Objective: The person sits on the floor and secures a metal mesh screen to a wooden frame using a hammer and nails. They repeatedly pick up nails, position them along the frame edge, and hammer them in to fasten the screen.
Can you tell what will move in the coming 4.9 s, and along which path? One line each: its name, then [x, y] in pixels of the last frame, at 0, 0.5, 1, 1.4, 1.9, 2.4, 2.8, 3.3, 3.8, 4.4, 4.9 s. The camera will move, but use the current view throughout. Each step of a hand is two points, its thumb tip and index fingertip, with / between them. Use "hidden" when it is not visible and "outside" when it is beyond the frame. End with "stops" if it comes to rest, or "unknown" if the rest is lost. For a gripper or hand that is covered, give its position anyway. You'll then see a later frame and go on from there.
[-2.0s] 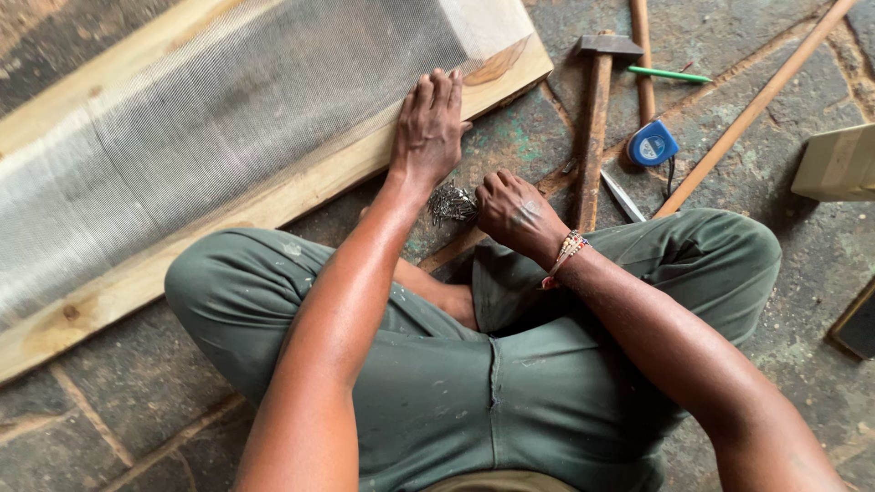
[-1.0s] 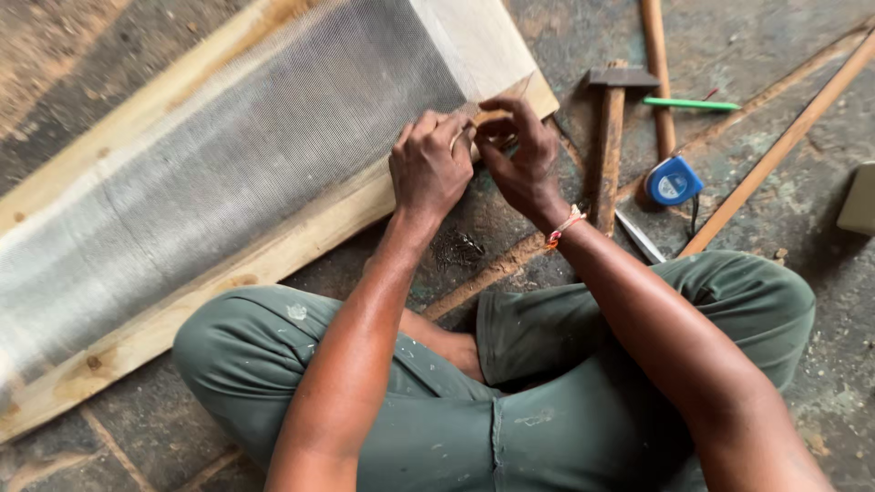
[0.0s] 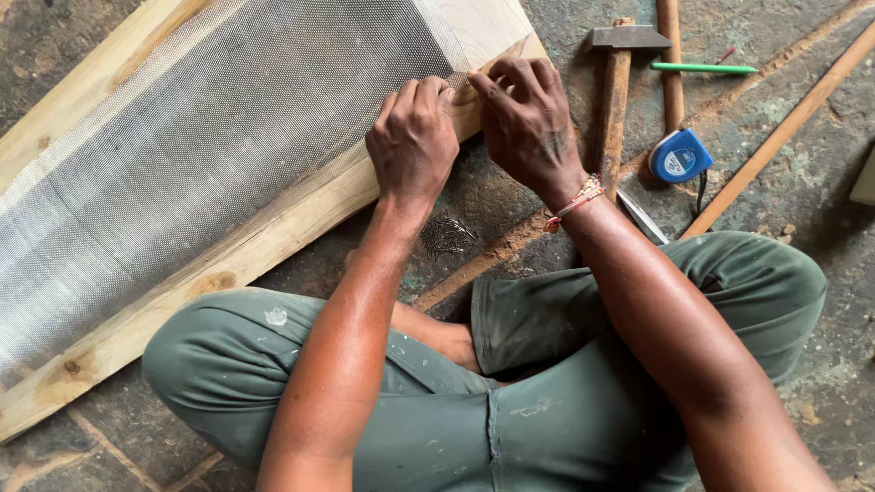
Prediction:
hammer with wooden handle: [615, 107] [615, 107] [615, 107] [615, 107] [615, 107] [615, 107] [615, 107] [637, 91] [524, 103] [525, 100] [538, 84]
small metal nail: [462, 82] [473, 79] [477, 83] [479, 79] [479, 75] [482, 72] [478, 74] [455, 62] [446, 61] hidden hidden
left hand: [447, 91]/[439, 89] [455, 81]/[452, 70] [467, 80]/[461, 74] [464, 76]/[463, 71] [463, 77]/[475, 55] [464, 76]/[474, 66] [468, 73]/[474, 60] [453, 69]/[452, 43] [452, 68]/[437, 38] [455, 61]/[436, 31] [456, 65]/[430, 29]
right hand: [484, 97]/[473, 75] [488, 101]/[476, 76] [486, 105]/[478, 84] [491, 105]/[482, 82] [491, 106]/[479, 82] [492, 100]/[482, 76] [492, 109]/[485, 74] [614, 141]/[654, 139] [535, 181]/[536, 128] [536, 182]/[529, 134] [544, 172]/[550, 121]

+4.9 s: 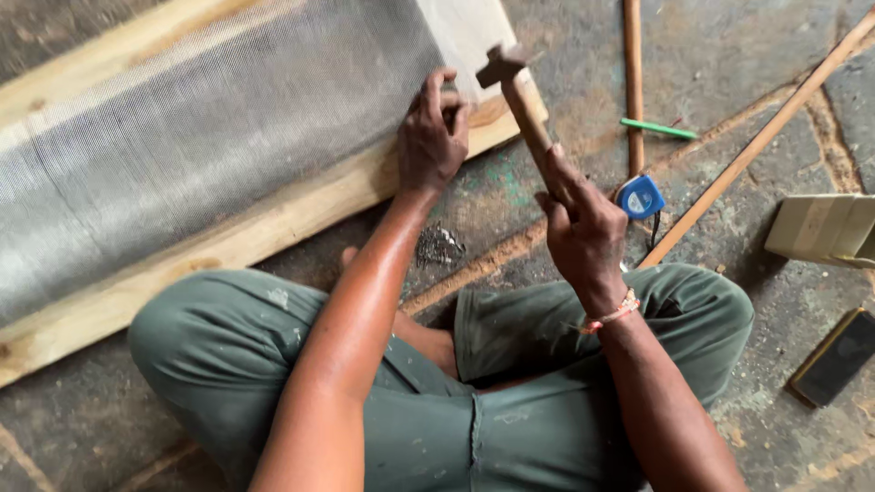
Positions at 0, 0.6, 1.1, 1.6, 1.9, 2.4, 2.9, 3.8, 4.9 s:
hammer with wooden handle: [532, 131] [534, 131] [529, 140] [515, 148] [515, 153] [511, 144] [530, 136] [585, 129] [624, 139]
left hand: [463, 111]/[447, 79] [464, 106]/[448, 74] [443, 99]/[438, 63] [450, 104]/[441, 65] [445, 105]/[439, 68] [442, 101]/[438, 67] [441, 101]/[438, 67] [487, 111]/[497, 104] [480, 220]/[477, 212]
right hand: [544, 193]/[557, 149] [544, 193]/[555, 149] [537, 193]/[550, 147] [529, 203]/[535, 156] [536, 202]/[535, 159] [540, 192]/[531, 156] [541, 185]/[549, 151] [569, 184]/[599, 133] [601, 167]/[613, 129]

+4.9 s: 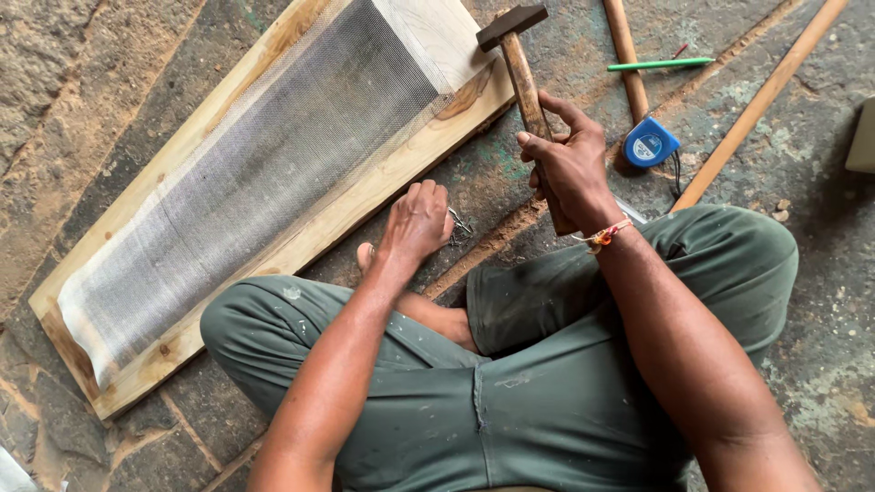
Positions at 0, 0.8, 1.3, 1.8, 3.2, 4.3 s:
hammer with wooden handle: [530, 107] [500, 144] hidden hidden [566, 109] [566, 109]
small metal nail: hidden [378, 183] hidden hidden [444, 43] [439, 59]
left hand: [444, 211]/[437, 205] [375, 183]/[379, 172] [196, 335]/[192, 343] [203, 352]/[192, 362] [440, 43]/[441, 35] [436, 63]/[433, 52]
right hand: [522, 140]/[539, 93] [508, 164]/[523, 123] [441, 181]/[450, 146] [467, 180]/[487, 147] [540, 155]/[576, 119] [546, 159]/[582, 125]

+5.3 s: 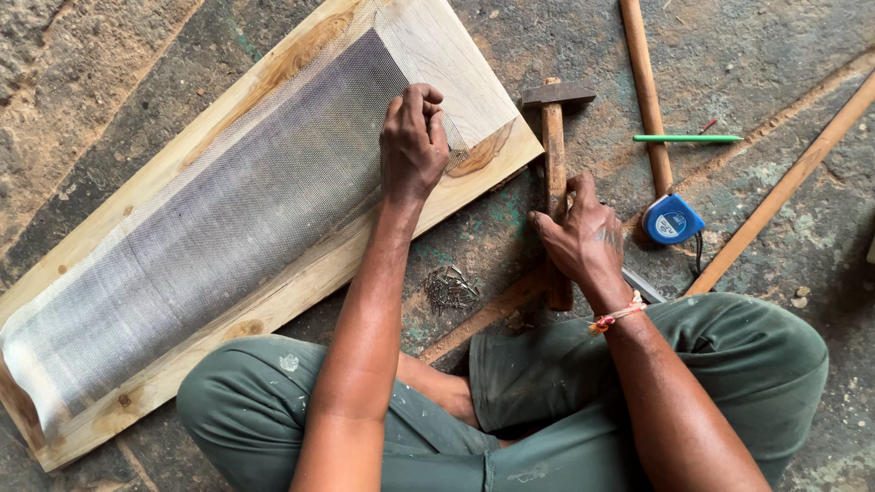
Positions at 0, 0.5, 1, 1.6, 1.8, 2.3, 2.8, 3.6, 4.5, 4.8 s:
hammer with wooden handle: [555, 186] [566, 180] [490, 151] [484, 143] [486, 146] [501, 150] [486, 156] [446, 144] [443, 160] [433, 165]
left hand: [435, 109]/[435, 98] [438, 107]/[435, 98] [435, 99]/[431, 82] [435, 100]/[423, 77] [444, 96]/[424, 74] [477, 126]/[425, 60] [477, 124]/[425, 56] [471, 126]/[422, 50] [471, 123]/[420, 37] [465, 119]/[415, 31]
right hand: [535, 215]/[570, 185] [551, 206]/[579, 186] [541, 197]/[527, 154] [538, 191]/[516, 152] [538, 193]/[526, 149] [541, 194]/[543, 146] [530, 205]/[527, 156] [505, 205]/[500, 159] stops

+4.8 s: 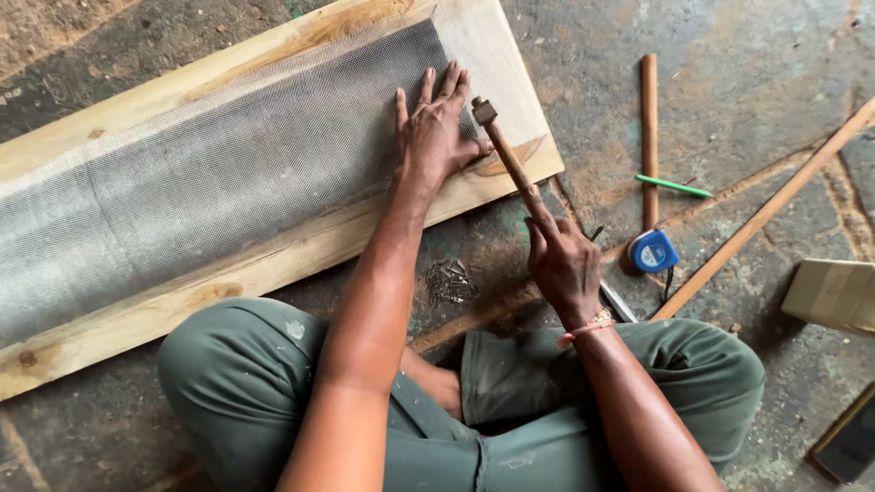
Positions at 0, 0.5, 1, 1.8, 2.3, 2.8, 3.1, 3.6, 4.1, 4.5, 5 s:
hammer with wooden handle: [514, 169] [545, 157] [542, 158] [561, 143] [549, 139] [532, 145] [524, 151] [565, 162] [574, 170] [565, 167] [562, 158]
small metal nail: hidden hidden hidden hidden hidden hidden hidden hidden hidden [486, 226] [457, 89]
left hand: [489, 152]/[465, 70] [492, 150]/[461, 69] [503, 145]/[470, 62] [507, 141]/[473, 58] [498, 148]/[465, 64] [499, 149]/[463, 56] [489, 149]/[457, 64] [470, 248]/[480, 244] [457, 261]/[461, 266] [477, 224]/[483, 217] [450, 86]/[454, 60]
right hand: [533, 222]/[542, 186] [539, 216]/[551, 187] [556, 214]/[569, 178] [574, 193]/[577, 158] [566, 192]/[569, 154] [555, 195]/[558, 163] [547, 203]/[548, 168] [577, 205]/[582, 165] [583, 205]/[588, 172] [579, 208]/[580, 172] [575, 204]/[572, 168]

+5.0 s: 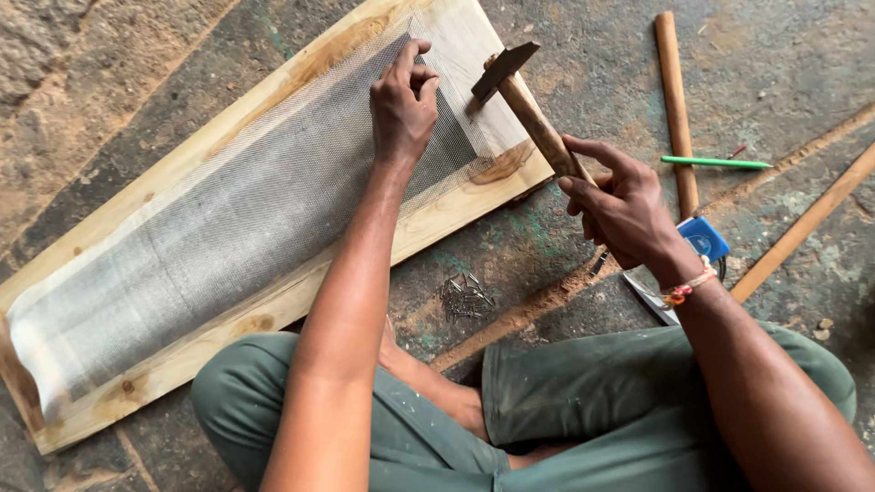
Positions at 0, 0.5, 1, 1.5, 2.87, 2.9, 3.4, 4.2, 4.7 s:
hammer with wooden handle: [544, 134] [544, 137] [538, 139] [540, 138] [528, 116] [521, 110] [502, 115] [537, 107] [525, 107]
left hand: [429, 76]/[424, 48] [433, 77]/[429, 60] [439, 75]/[428, 73] [435, 76]/[422, 73] [442, 69]/[427, 77] [443, 69]/[427, 76] [447, 66]/[423, 66] [457, 78]/[418, 8] [472, 78]/outside
right hand: [564, 185]/[563, 141] [564, 185]/[563, 141] [559, 187]/[558, 146] [561, 186]/[560, 145] [544, 175]/[549, 125] [542, 172]/[545, 123] [527, 166]/[522, 123] [545, 188]/[563, 126] [541, 190]/[556, 126]

